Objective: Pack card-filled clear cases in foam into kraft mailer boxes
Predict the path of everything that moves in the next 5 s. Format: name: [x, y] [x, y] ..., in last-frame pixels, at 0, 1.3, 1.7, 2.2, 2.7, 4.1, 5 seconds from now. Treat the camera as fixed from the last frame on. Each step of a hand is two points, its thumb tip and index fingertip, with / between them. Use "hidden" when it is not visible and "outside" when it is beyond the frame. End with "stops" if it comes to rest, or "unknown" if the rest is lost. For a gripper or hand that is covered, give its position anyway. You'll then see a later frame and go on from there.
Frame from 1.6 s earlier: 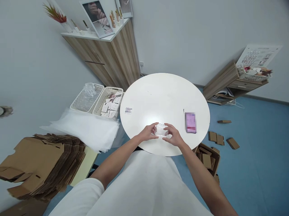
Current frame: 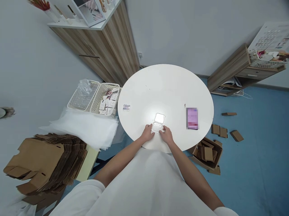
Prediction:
white card with purple nails: [126, 108] [124, 107] [126, 108] [127, 108] [126, 109] [157, 127] [156, 125]
left hand: [154, 134]/[154, 127] [124, 112]/[124, 106] [126, 112]/[125, 103] [125, 113]/[127, 106] [125, 114]/[127, 105] [152, 131]/[155, 121] [153, 129]/[155, 124]
right hand: [161, 131]/[163, 126] [133, 115]/[136, 109] [129, 113]/[133, 105] [131, 113]/[132, 106] [131, 114]/[132, 106] [159, 132]/[161, 123] [160, 131]/[162, 123]

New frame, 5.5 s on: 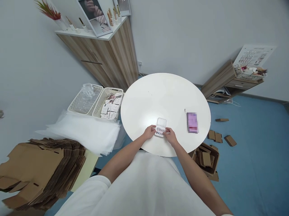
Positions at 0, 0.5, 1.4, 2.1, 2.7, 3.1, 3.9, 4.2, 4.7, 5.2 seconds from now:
clear plastic hinged case: [160, 128] [162, 128] [161, 130] [162, 129] [162, 130] [161, 130] [147, 121] [135, 116] [129, 111] [128, 110]
white card with purple nails: [160, 131] [162, 132] [161, 130] [162, 129] [162, 131] [161, 130] [147, 121] [135, 116] [129, 111] [128, 110]
left hand: [156, 131]/[156, 127] [158, 132]/[157, 128] [158, 130]/[157, 127] [159, 130]/[157, 127] [159, 132]/[158, 131] [157, 131]/[156, 127] [143, 127]/[142, 120] [133, 121]/[131, 115] [127, 118]/[125, 111] [126, 119]/[123, 111]
right hand: [164, 132]/[165, 128] [167, 125]/[165, 125] [166, 129]/[166, 125] [166, 132]/[167, 126] [166, 132]/[166, 128] [165, 132]/[167, 129] [149, 123]/[151, 120] [137, 118]/[140, 115] [130, 113]/[133, 109] [130, 114]/[135, 109]

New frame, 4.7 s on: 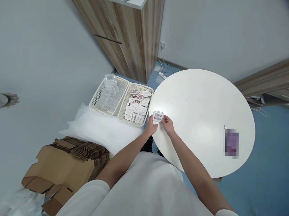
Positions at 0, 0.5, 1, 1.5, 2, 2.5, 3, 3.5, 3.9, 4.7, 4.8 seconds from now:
white foam sheet: hidden hidden [113, 132] [113, 132] [113, 132] [112, 131] [110, 133] [110, 132] [108, 132] [156, 125] [165, 126]
left hand: [157, 125]/[153, 115] [156, 126]/[152, 116] [145, 142]/[142, 133] [131, 151]/[128, 143] [127, 150]/[122, 142] [125, 146]/[122, 141] [118, 141]/[120, 144] [117, 142]/[120, 141] [118, 140]/[117, 138] [146, 140]/[142, 133] [155, 141]/[150, 133]
right hand: [162, 121]/[163, 115] [161, 123]/[165, 116] [156, 135]/[155, 127] [140, 146]/[137, 140] [129, 138]/[132, 126] [126, 140]/[124, 135] [121, 148]/[119, 140] [123, 136]/[122, 132] [124, 142]/[113, 138] [171, 143]/[171, 131] [181, 146]/[181, 134]

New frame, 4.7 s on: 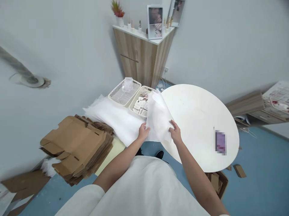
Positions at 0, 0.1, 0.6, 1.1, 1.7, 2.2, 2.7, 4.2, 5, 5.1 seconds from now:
clear plastic hinged case: [161, 112] [161, 112] [161, 112] [161, 112] [161, 112] [161, 112] [161, 112] [185, 144] stops
white card with purple nails: [161, 112] [161, 112] [161, 112] [161, 112] [161, 112] [161, 112] [161, 112] [185, 144] stops
white foam sheet: [158, 118] [166, 120] [184, 132] [186, 129] [186, 129] [186, 129] [186, 129] [186, 129] [187, 134] [188, 134]
left hand: [150, 127]/[146, 123] [157, 129]/[153, 124] [176, 138]/[173, 131] [179, 147]/[181, 140] [180, 140]/[183, 133] [166, 123]/[164, 115] [158, 120]/[157, 112] [182, 149]/[183, 143] [179, 146]/[178, 147] [180, 145]/[179, 147]
right hand: [171, 129]/[171, 121] [178, 133]/[179, 125] [197, 147]/[197, 140] [191, 153]/[192, 144] [193, 146]/[194, 139] [176, 128]/[178, 123] [164, 120]/[165, 114] [194, 154]/[194, 150] [188, 158]/[189, 155] [190, 156]/[189, 156]

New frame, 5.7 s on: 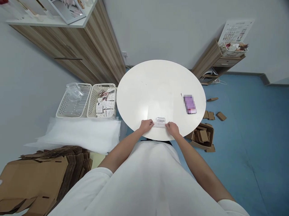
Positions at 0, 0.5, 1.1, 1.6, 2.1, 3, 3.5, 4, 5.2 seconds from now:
clear plastic hinged case: [161, 121] [162, 122] [161, 127] hidden hidden hidden hidden hidden hidden
white foam sheet: [161, 108] [161, 109] [161, 113] [161, 113] [160, 114] [160, 115] [159, 119] [158, 118] [157, 117]
left hand: [154, 124]/[153, 125] [155, 125]/[160, 125] [158, 132]/[159, 127] [158, 123]/[158, 123] [153, 120]/[153, 119] [151, 121]/[157, 116] [155, 129]/[158, 122] [155, 122]/[154, 121] [156, 128]/[159, 120]
right hand: [167, 124]/[167, 128] [167, 127]/[163, 127] [163, 132]/[163, 128] [164, 124]/[164, 123] [167, 118]/[165, 118] [169, 123]/[169, 118] [162, 130]/[161, 123] [163, 120]/[162, 123] [165, 117]/[166, 118]

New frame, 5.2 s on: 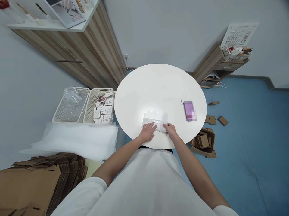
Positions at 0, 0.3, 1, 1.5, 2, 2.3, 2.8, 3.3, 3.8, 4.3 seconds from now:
white foam sheet: [155, 122] [154, 122] [152, 122] [150, 124] [150, 124] [152, 124] [153, 123] [153, 123] [153, 124] [153, 128]
left hand: [154, 136]/[158, 127] [155, 140]/[158, 127] [153, 141]/[157, 132] [146, 129]/[136, 126] [146, 130]/[145, 130] [149, 129]/[148, 129] [154, 137]/[157, 133] [153, 132]/[154, 127] [153, 132]/[154, 125] [152, 133]/[152, 129]
right hand: [164, 124]/[165, 125] [160, 124]/[160, 126] [158, 131]/[158, 123] [156, 132]/[155, 124] [156, 133]/[155, 125] [155, 131]/[154, 125] [156, 128]/[155, 125] [157, 130]/[156, 129] [155, 134]/[152, 130] [156, 134]/[156, 131]

